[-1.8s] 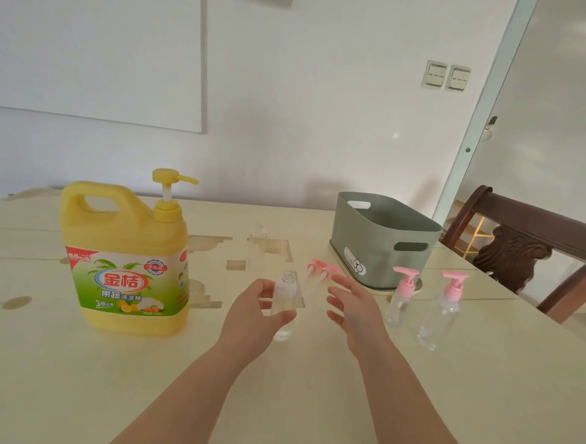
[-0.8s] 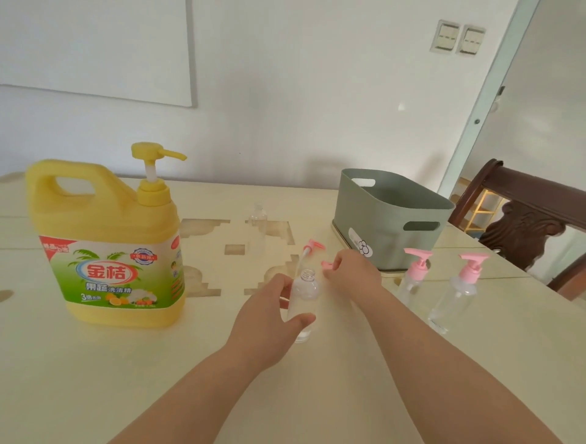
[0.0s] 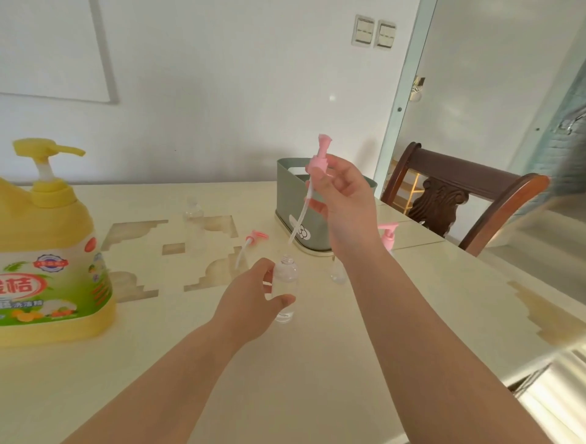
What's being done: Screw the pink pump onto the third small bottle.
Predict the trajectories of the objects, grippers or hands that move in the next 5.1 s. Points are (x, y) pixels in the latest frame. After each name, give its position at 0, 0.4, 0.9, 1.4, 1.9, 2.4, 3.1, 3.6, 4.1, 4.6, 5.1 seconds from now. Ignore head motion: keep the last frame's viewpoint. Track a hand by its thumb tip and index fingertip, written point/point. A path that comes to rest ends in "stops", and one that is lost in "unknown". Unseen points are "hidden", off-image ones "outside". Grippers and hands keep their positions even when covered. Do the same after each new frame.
small clear plastic bottle: (285, 289) (286, 290) (286, 291) (286, 292) (286, 292) (287, 291) (285, 291) (282, 298) (282, 290) (295, 298) (382, 302)
pink pump with dip tube: (318, 165) (292, 226) (290, 249) (288, 250) (291, 248) (289, 252) (286, 249) (287, 251) (287, 248) (300, 249) (402, 257)
left hand: (292, 295)/(283, 277) (293, 294)/(282, 277) (293, 295)/(282, 277) (294, 296)/(282, 278) (294, 294)/(283, 270) (294, 295)/(281, 276) (292, 295)/(281, 277) (294, 302)/(291, 280) (296, 287)/(279, 280) (316, 301)/(297, 284) (387, 328)/(378, 279)
right hand: (312, 169)/(317, 162) (287, 229)/(289, 223) (281, 254)/(281, 234) (281, 258)/(285, 237) (269, 263)/(286, 235) (278, 252)/(280, 234) (279, 253)/(285, 245) (271, 261)/(305, 269) (274, 256)/(300, 268) (289, 254)/(312, 272) (395, 258)/(411, 279)

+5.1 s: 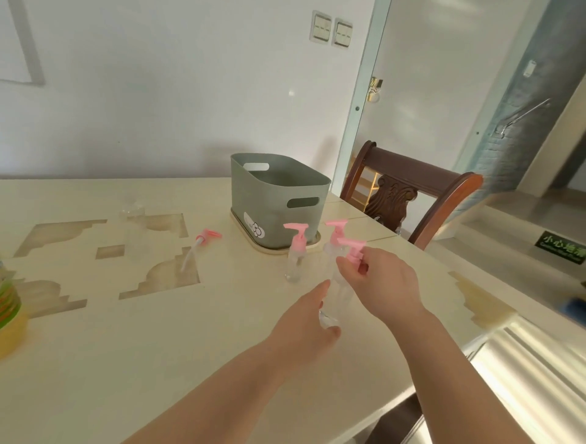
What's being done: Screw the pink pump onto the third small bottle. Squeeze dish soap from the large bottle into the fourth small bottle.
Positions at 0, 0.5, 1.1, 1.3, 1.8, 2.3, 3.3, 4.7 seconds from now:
small clear plastic bottle: (336, 298) (344, 292) (347, 293) (347, 293) (347, 293) (347, 293) (347, 293) hidden
pink pump with dip tube: (354, 253) (356, 248) (365, 258) (365, 258) (365, 258) (365, 258) hidden hidden
pink pump with dip tube: (202, 239) (202, 239) (202, 239) (190, 237) (116, 268) stops
small clear plastic bottle: (135, 229) (135, 229) (135, 229) (135, 229) (135, 229) (135, 229) (33, 199) (25, 191)
large yellow dish soap bottle: (9, 316) (9, 316) (9, 316) (9, 316) (9, 316) (9, 316) (9, 316) outside
left hand: (336, 325)/(329, 276) (297, 308)/(311, 291) (155, 290)/(172, 283) (128, 297)/(147, 284) (135, 299)/(133, 298) (87, 309)/(94, 305) outside outside
right hand: (344, 255)/(359, 275) (353, 248)/(375, 274) (196, 267)/(187, 251) (174, 271)/(181, 280) (178, 291)/(189, 288) (122, 248)/(150, 217) (17, 225)/(29, 180) (35, 182)/(45, 193)

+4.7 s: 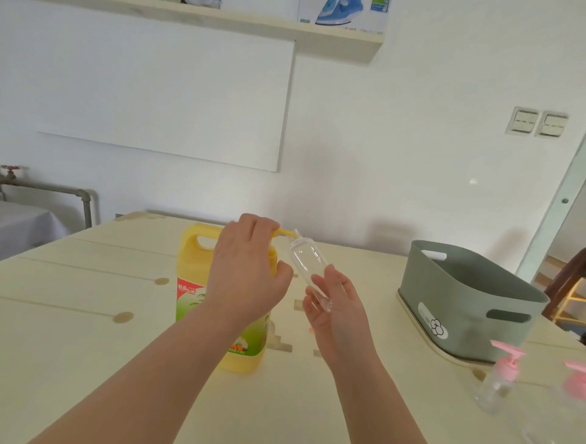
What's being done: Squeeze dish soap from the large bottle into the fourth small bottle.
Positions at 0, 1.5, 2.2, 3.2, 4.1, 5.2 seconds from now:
small clear plastic bottle: (311, 268) (327, 256) (321, 254) stops
left hand: (276, 262)/(274, 228) (269, 235)/(287, 222) (279, 240)/(285, 227) (276, 217)/(268, 232) (276, 216)/(266, 243) (275, 208)/(259, 243)
right hand: (327, 267)/(317, 270) (334, 265)/(349, 244) (337, 253)/(334, 258) stops

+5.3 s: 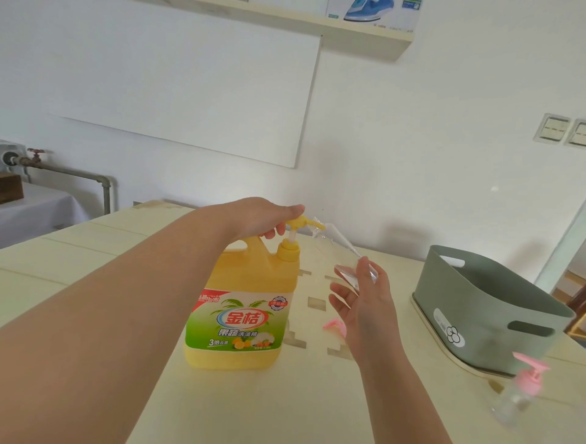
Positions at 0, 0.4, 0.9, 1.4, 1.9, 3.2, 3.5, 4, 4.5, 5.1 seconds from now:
small clear plastic bottle: (343, 254) (340, 260) (342, 258) (342, 257) (341, 263) (345, 257) (342, 262) (341, 261) (337, 271) (348, 266)
left hand: (301, 205)/(282, 235) (301, 215)/(281, 240) (301, 213)/(285, 237) (300, 209)/(285, 243) (304, 220)/(289, 231) (306, 212)/(314, 219) (303, 214)/(310, 219) (308, 215)/(314, 217) (305, 220)/(308, 226) (306, 216)/(310, 219)
right hand: (364, 256)/(354, 256) (356, 260)/(350, 260) (369, 256)/(353, 257) (363, 256)/(354, 257) (357, 261)/(355, 262) (368, 254)/(361, 256) (365, 262)/(357, 262) (361, 262)/(356, 259) (354, 277)/(347, 278) (333, 280)/(351, 255)

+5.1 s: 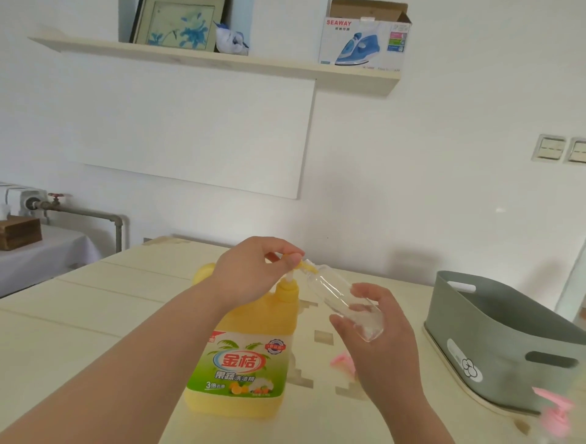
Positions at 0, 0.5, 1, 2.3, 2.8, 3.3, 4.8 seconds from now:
small clear plastic bottle: (346, 301) (338, 293) (338, 289) (344, 285) (343, 287) (343, 292) (344, 294)
right hand: (333, 316)/(348, 291) (339, 311)/(348, 283) (335, 308)/(345, 280) (347, 305)/(353, 274) (345, 307)/(351, 277) (334, 310)/(345, 282) (333, 312)/(341, 281)

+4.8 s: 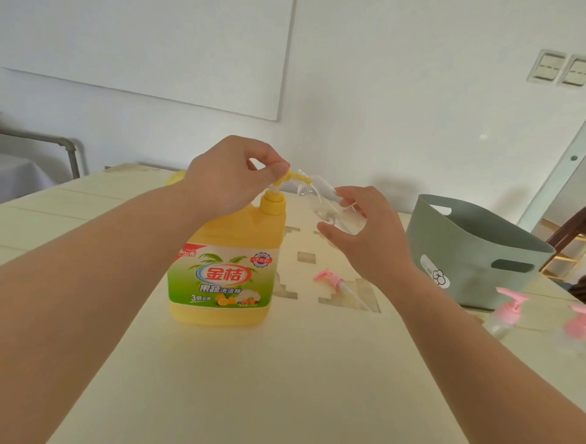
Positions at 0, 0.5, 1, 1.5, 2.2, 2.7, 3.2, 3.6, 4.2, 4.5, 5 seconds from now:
left hand: (290, 158)/(289, 170) (286, 155)/(292, 158) (290, 166)/(293, 171) (285, 156)/(295, 160) (288, 163)/(294, 162) (284, 164)/(291, 168) (286, 161)/(294, 162) (287, 167)/(293, 172) (287, 172)/(293, 162) (270, 176)/(291, 158) (267, 179)/(299, 155)
right hand: (321, 224)/(330, 192) (325, 209)/(338, 199) (341, 202)/(319, 216) (344, 201)/(330, 207) (351, 204)/(338, 199) (337, 225)/(346, 209) (359, 209)/(352, 207) (337, 221)/(339, 206) (358, 204)/(333, 204) (349, 210)/(333, 209) (333, 218)/(342, 202)

